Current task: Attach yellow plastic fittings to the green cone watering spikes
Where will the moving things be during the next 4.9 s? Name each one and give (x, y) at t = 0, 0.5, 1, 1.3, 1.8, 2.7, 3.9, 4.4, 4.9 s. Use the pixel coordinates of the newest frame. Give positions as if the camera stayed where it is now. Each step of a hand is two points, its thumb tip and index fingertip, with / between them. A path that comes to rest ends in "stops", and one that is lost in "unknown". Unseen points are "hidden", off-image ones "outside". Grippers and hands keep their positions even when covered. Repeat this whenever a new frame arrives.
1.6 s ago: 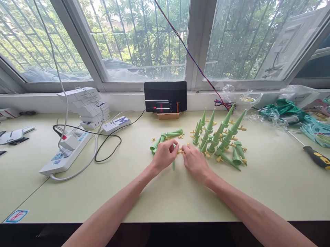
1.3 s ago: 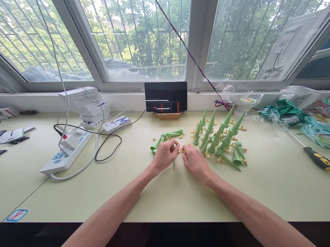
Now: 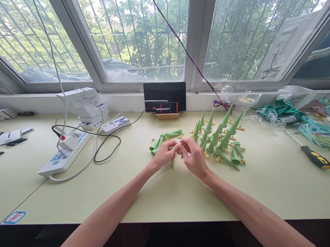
small yellow plastic fitting: (179, 143) (180, 143) (179, 144) (179, 146) hidden hidden (177, 152) stops
left hand: (183, 144)/(180, 152) (181, 143)/(178, 152) (179, 142)/(173, 152) (177, 144)/(178, 147) (177, 148)/(178, 149) stops
right hand: (181, 146)/(179, 145) (181, 145)/(180, 145) (181, 145)/(183, 154) (180, 146)/(182, 153) (183, 146)/(181, 150) (183, 147)/(181, 151) (181, 150)/(179, 154) stops

